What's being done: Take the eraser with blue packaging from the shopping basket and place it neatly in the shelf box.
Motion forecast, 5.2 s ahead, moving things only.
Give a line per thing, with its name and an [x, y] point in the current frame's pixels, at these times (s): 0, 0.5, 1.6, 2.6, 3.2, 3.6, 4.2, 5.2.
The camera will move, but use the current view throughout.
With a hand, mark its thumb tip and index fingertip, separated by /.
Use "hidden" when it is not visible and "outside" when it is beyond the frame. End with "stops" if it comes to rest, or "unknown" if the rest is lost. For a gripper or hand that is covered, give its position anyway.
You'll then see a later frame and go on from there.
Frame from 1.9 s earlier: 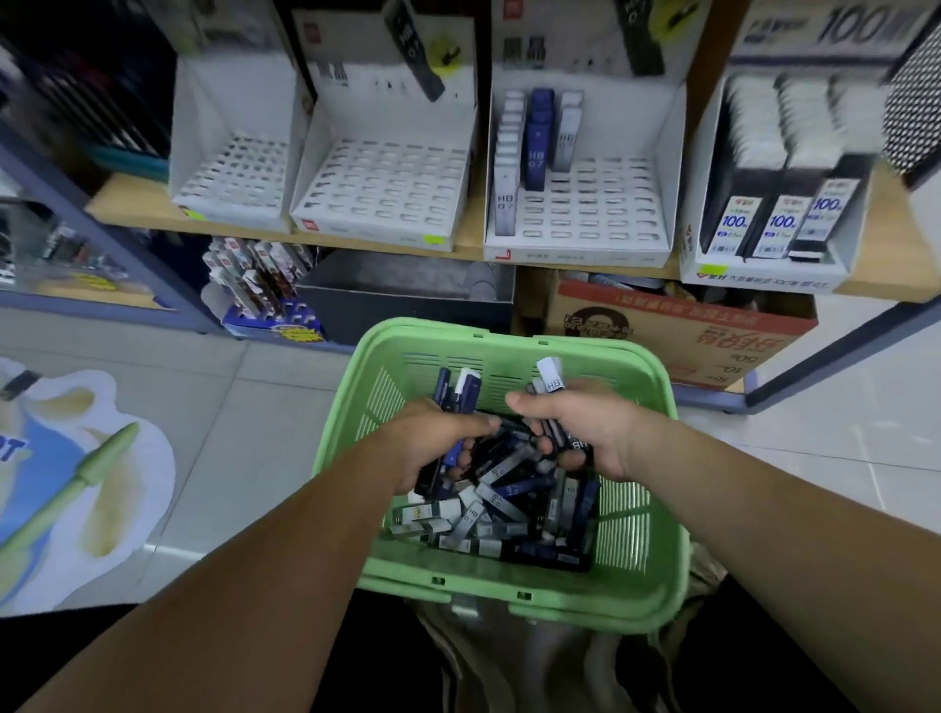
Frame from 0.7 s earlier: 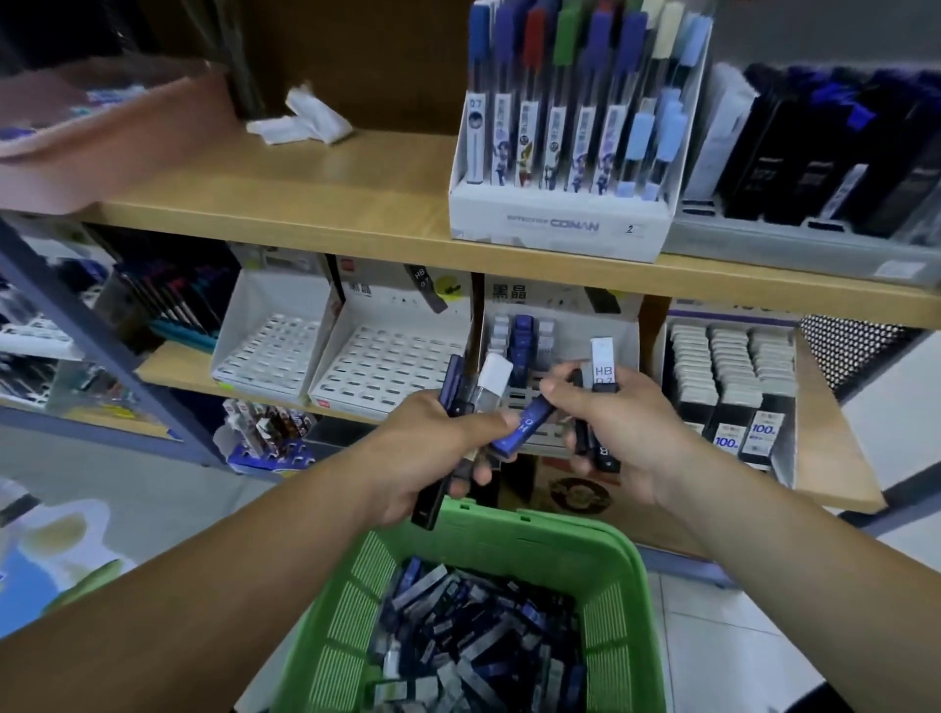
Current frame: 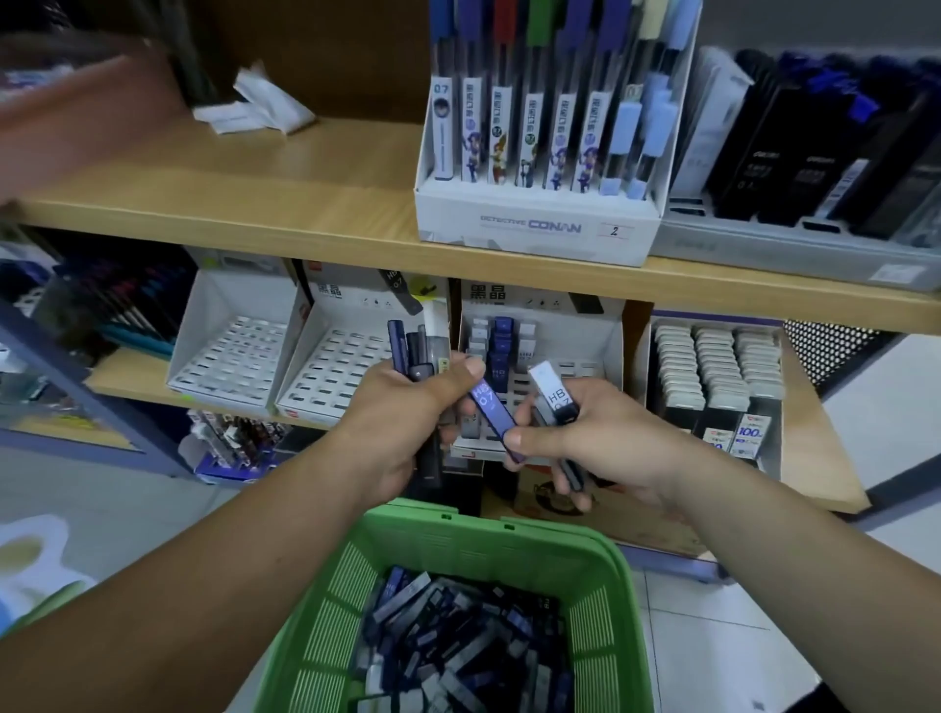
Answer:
blue lead refill case: [496, 416] [501, 415] [495, 378] stops
grey lead refill case: [557, 400] [565, 356] [543, 344] [500, 388] [529, 395] [542, 356] [526, 361] hidden
grey lead refill case: hidden hidden hidden [493, 400] [497, 411] [484, 411] [488, 376] [532, 375]
black lead refill case: [428, 448] [430, 469] [413, 463] [416, 406] [440, 414] [415, 405] [420, 383] [453, 473]
blue lead refill case: [398, 353] [432, 376] [413, 384] [388, 336] [415, 339] [403, 345] [398, 325] [448, 391]
clear lead case with white cap: [437, 341] [472, 380] [447, 371] [418, 315] [450, 322] [441, 335] [437, 319] [488, 380]
left hand: [481, 368]/[477, 389] [506, 417]/[484, 430] [481, 412]/[467, 420] [458, 345]/[457, 364] [500, 384]/[482, 378] [465, 389]/[459, 376] [466, 359]/[454, 347] [514, 424]/[508, 432]
right hand: [507, 436]/[521, 428] [511, 383]/[513, 365] [498, 372]/[517, 351] [520, 450]/[520, 439] [530, 396]/[536, 393] [536, 354]/[549, 346] [522, 378]/[548, 379] [531, 374]/[544, 359]

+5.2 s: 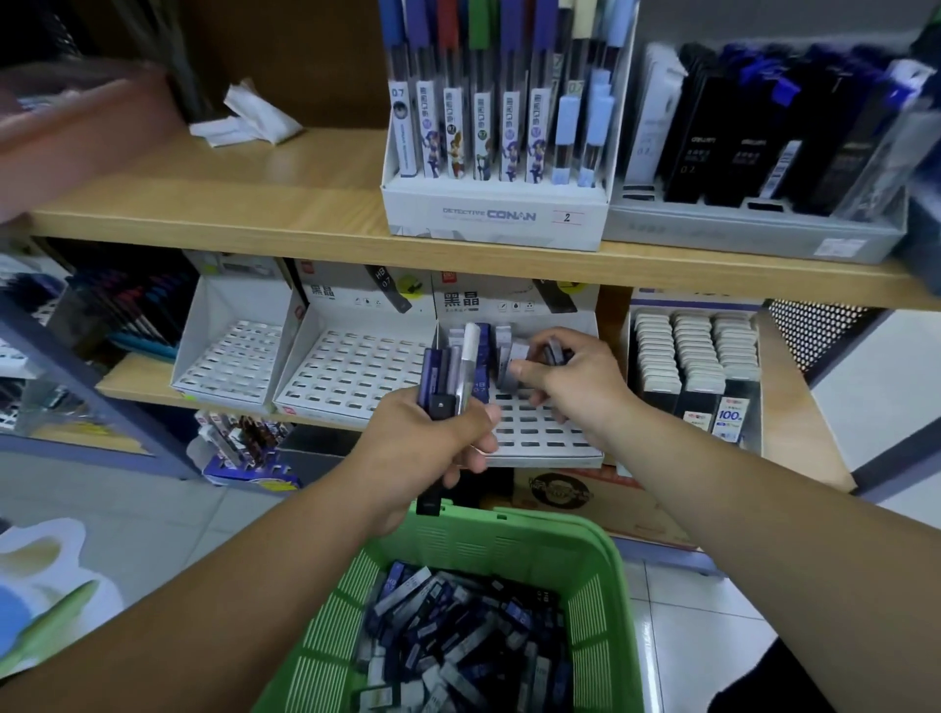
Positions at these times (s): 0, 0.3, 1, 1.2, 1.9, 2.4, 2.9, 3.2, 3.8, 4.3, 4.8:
black lead refill case: [434, 459] [420, 479] [418, 477] [420, 468] [466, 492] [458, 462] [469, 436] [480, 427] [529, 410] [508, 397] [537, 343]
blue lead refill case: [428, 381] [417, 404] [424, 396] [426, 384] [473, 406] [419, 377] [370, 365] [377, 374] [428, 380] [407, 365] [460, 418]
black lead refill case: hidden hidden hidden hidden hidden [432, 371] [382, 355] [391, 367] [442, 377] [420, 361] [471, 415]
clear lead case with white cap: [466, 369] [457, 399] [464, 388] [462, 379] [503, 390] [447, 353] [393, 337] [408, 356] [461, 368] [437, 353] [490, 403]
black lead refill case: hidden hidden [551, 398] [569, 402] [584, 427] [584, 458] [584, 490] [597, 469] hidden hidden hidden
grey lead refill case: hidden hidden [533, 390] [548, 378] hidden hidden hidden hidden hidden hidden hidden
left hand: [491, 411]/[487, 419] [481, 437]/[473, 441] [492, 437]/[471, 423] [490, 427]/[479, 418] [543, 427]/[521, 428] [492, 372]/[490, 400] [442, 366]/[441, 374] [449, 395]/[443, 404] [500, 418]/[488, 415] [477, 394]/[479, 407] [496, 446]/[489, 444]
right hand: [511, 365]/[523, 350] [510, 365]/[514, 343] [500, 318]/[485, 364] [558, 303]/[492, 362] [505, 355]/[502, 355] [506, 360]/[528, 366] [496, 457]/[499, 435] [509, 437]/[504, 418] [540, 374]/[561, 356] [499, 405]/[500, 392] [546, 326]/[542, 314]

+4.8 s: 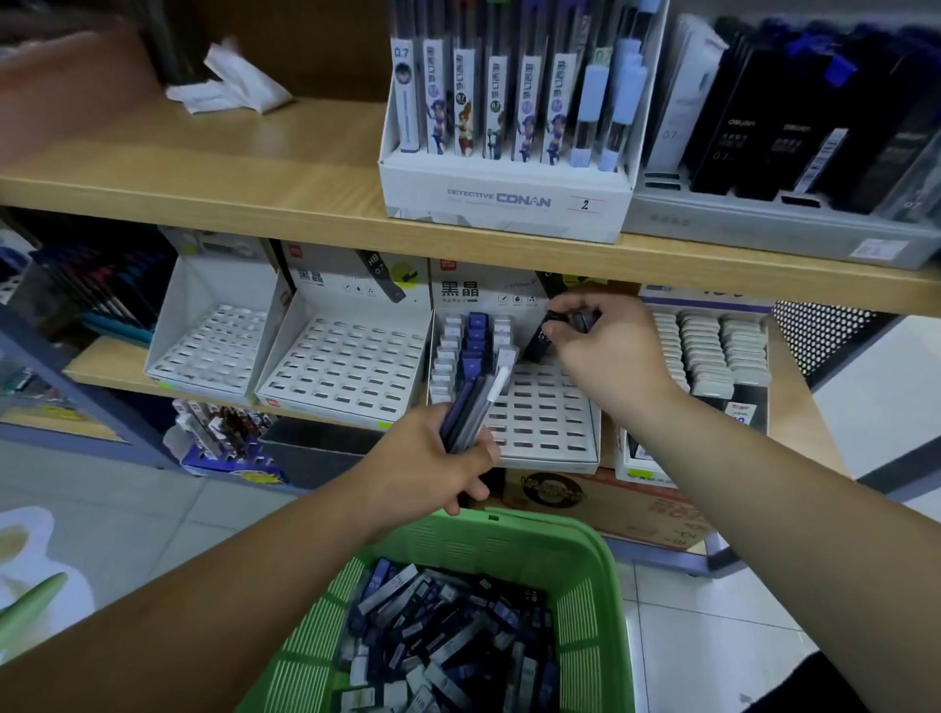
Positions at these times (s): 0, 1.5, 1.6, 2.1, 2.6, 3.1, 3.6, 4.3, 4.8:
blue lead refill case: [457, 415] [452, 389] [456, 393] [455, 433] [489, 432] [502, 447] [497, 427] [474, 404] [479, 446]
black lead refill case: [469, 412] [464, 389] [469, 393] [486, 409] hidden hidden hidden [408, 397] [400, 396]
clear lead case with white cap: [490, 400] [484, 383] [494, 384] [513, 394] [512, 439] [520, 463] [524, 455] [455, 459] [445, 459]
left hand: [495, 445]/[487, 442] [512, 435]/[494, 441] [519, 437]/[500, 446] [488, 381]/[532, 433] [526, 468]/[493, 479] [532, 486]/[513, 494] [507, 447]/[508, 477] [445, 405]/[443, 424] [440, 404]/[433, 419]
right hand: [551, 320]/[548, 308] [492, 357]/[487, 361] [484, 378]/[493, 365] [506, 381]/[499, 341] [505, 418]/[500, 379] [532, 429]/[525, 420] [543, 432]/[535, 422] [497, 431]/[499, 430] [494, 452]/[500, 445]

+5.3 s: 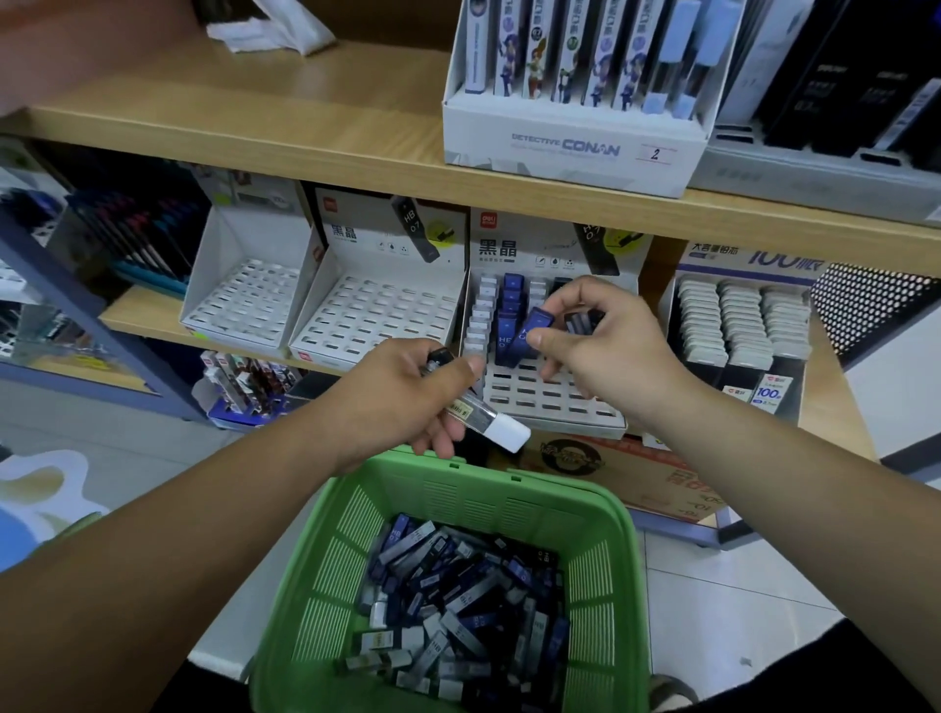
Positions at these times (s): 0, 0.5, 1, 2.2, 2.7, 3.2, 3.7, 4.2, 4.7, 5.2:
blue lead refill case: [525, 337] [508, 349] [511, 341] stops
black lead refill case: [441, 357] [432, 357] [485, 371] [573, 359] [583, 349] [579, 327] [573, 308] [558, 317] [560, 308] [561, 300]
grey lead refill case: hidden [486, 389] [511, 401] [572, 428] [554, 416] [544, 408] [525, 378] [506, 352] [494, 342] [549, 329]
clear lead case with white cap: [482, 419] [467, 399] [502, 411] [558, 438] [541, 427] [533, 422] [524, 407] [492, 390] [513, 388] [507, 373]
left hand: [480, 359]/[470, 385] [464, 352]/[467, 363] [492, 373]/[503, 373] [568, 388]/[570, 402] [543, 370]/[546, 387] [542, 369]/[542, 379] [520, 366]/[519, 352] [496, 335]/[488, 336] [521, 370]/[513, 353] [492, 371]/[495, 341]
right hand: [536, 335]/[546, 321] [512, 348]/[522, 336] [510, 381]/[504, 376] [578, 330]/[583, 320] [593, 329]/[603, 317] [595, 294]/[610, 286] [578, 298]/[583, 293] [564, 304]/[563, 299] [498, 345]/[504, 330] [560, 317]/[561, 310]

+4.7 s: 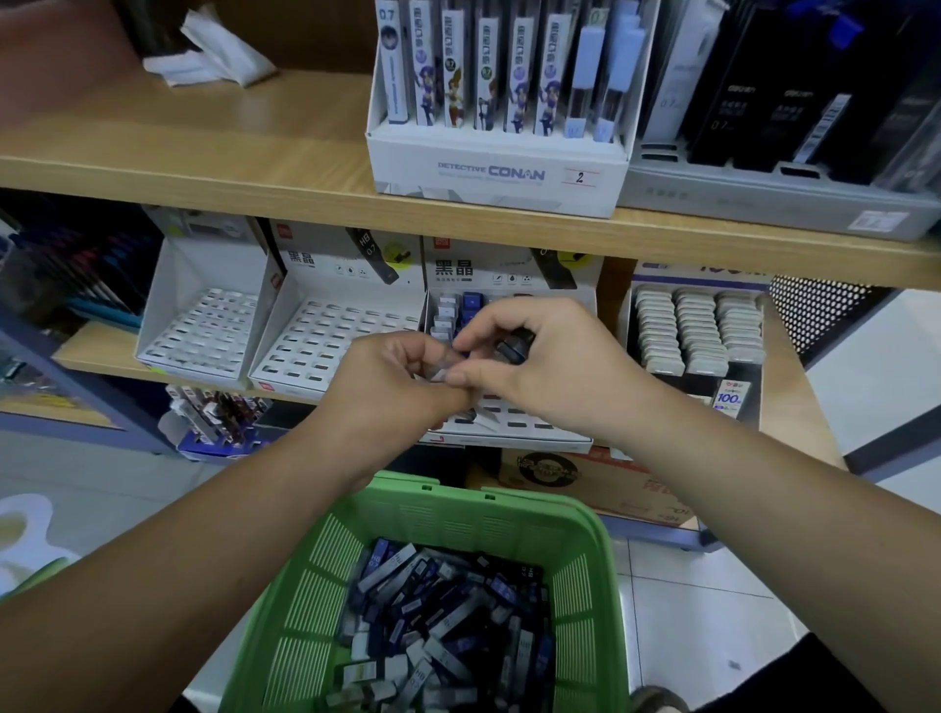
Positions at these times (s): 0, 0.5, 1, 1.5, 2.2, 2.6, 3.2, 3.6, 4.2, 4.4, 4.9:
grey lead refill case: [448, 368] [509, 349] [497, 366] hidden hidden hidden hidden hidden hidden hidden hidden
clear lead case with white cap: [470, 413] [465, 397] [434, 378] [428, 378] [256, 365] [239, 321] [196, 294] [185, 283] [181, 291] [183, 283] [183, 283]
black lead refill case: hidden hidden hidden [536, 376] hidden hidden hidden hidden hidden [226, 302] [261, 309]
grey lead refill case: hidden hidden hidden [520, 375] hidden hidden hidden hidden hidden [220, 304] [301, 319]
black lead refill case: hidden hidden hidden [509, 377] hidden hidden hidden hidden hidden [213, 304] [320, 313]
left hand: [479, 393]/[469, 377] [451, 396]/[453, 365] [430, 388]/[436, 379] [423, 380]/[426, 376] [243, 415]/[238, 402] [191, 369]/[201, 347] [173, 370]/[173, 372] [157, 363]/[144, 329] [156, 363]/[146, 333] [128, 338]/[126, 329] [257, 317]/[254, 321]
right hand: [451, 371]/[456, 355] [519, 336]/[519, 329] [498, 359]/[495, 352] [479, 343]/[444, 321] [212, 327]/[228, 327] [220, 280]/[226, 279] [181, 271]/[177, 262] [170, 264]/[164, 262] [150, 273]/[149, 246] [180, 272]/[170, 260] [275, 267]/[266, 260]

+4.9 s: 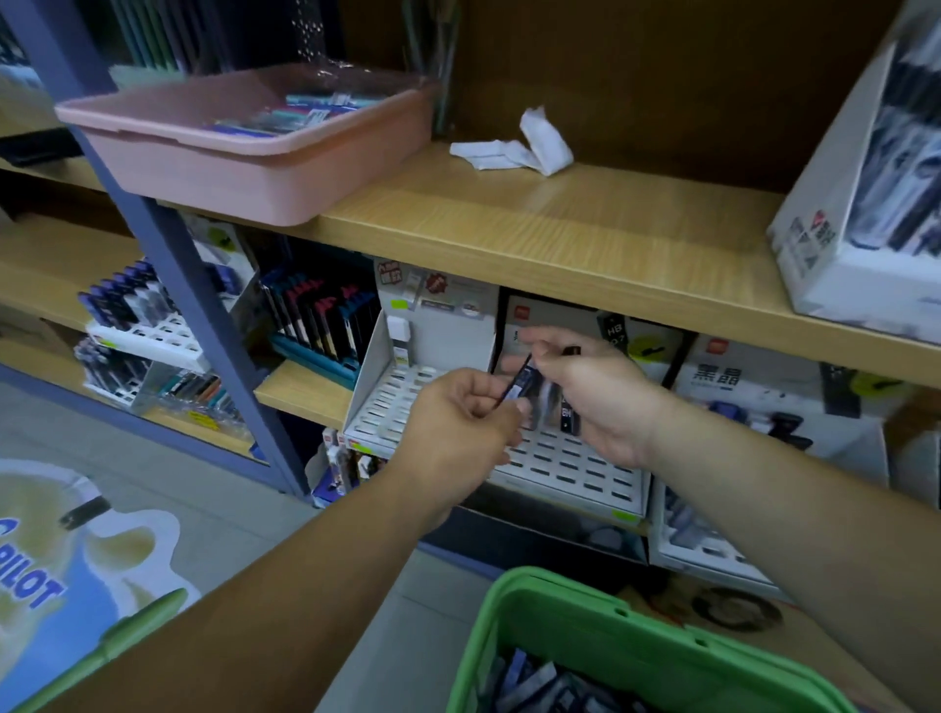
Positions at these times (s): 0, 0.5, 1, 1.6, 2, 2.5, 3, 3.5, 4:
black lead refill case: [518, 388] [537, 352] [530, 367] [516, 368] stops
grey lead refill case: [547, 403] hidden hidden hidden [545, 381] [519, 369] [495, 348] [522, 379] [513, 369]
black lead refill case: [569, 400] hidden hidden hidden [558, 383] [591, 406] [590, 363] [567, 387] [570, 382]
left hand: [519, 397]/[511, 400] [493, 403]/[496, 405] [501, 447]/[492, 426] [502, 445]/[495, 424] [530, 397]/[523, 415] [518, 394]/[509, 391] [503, 363]/[487, 357] [521, 357]/[528, 349] [498, 351]/[510, 343]
right hand: [535, 346]/[517, 336] [549, 336]/[570, 363] [530, 354]/[530, 347] [525, 365]/[512, 363] [533, 337]/[511, 333] [554, 332]/[543, 350] [568, 365]/[554, 354] [557, 394]/[562, 374] [566, 384]/[577, 367]

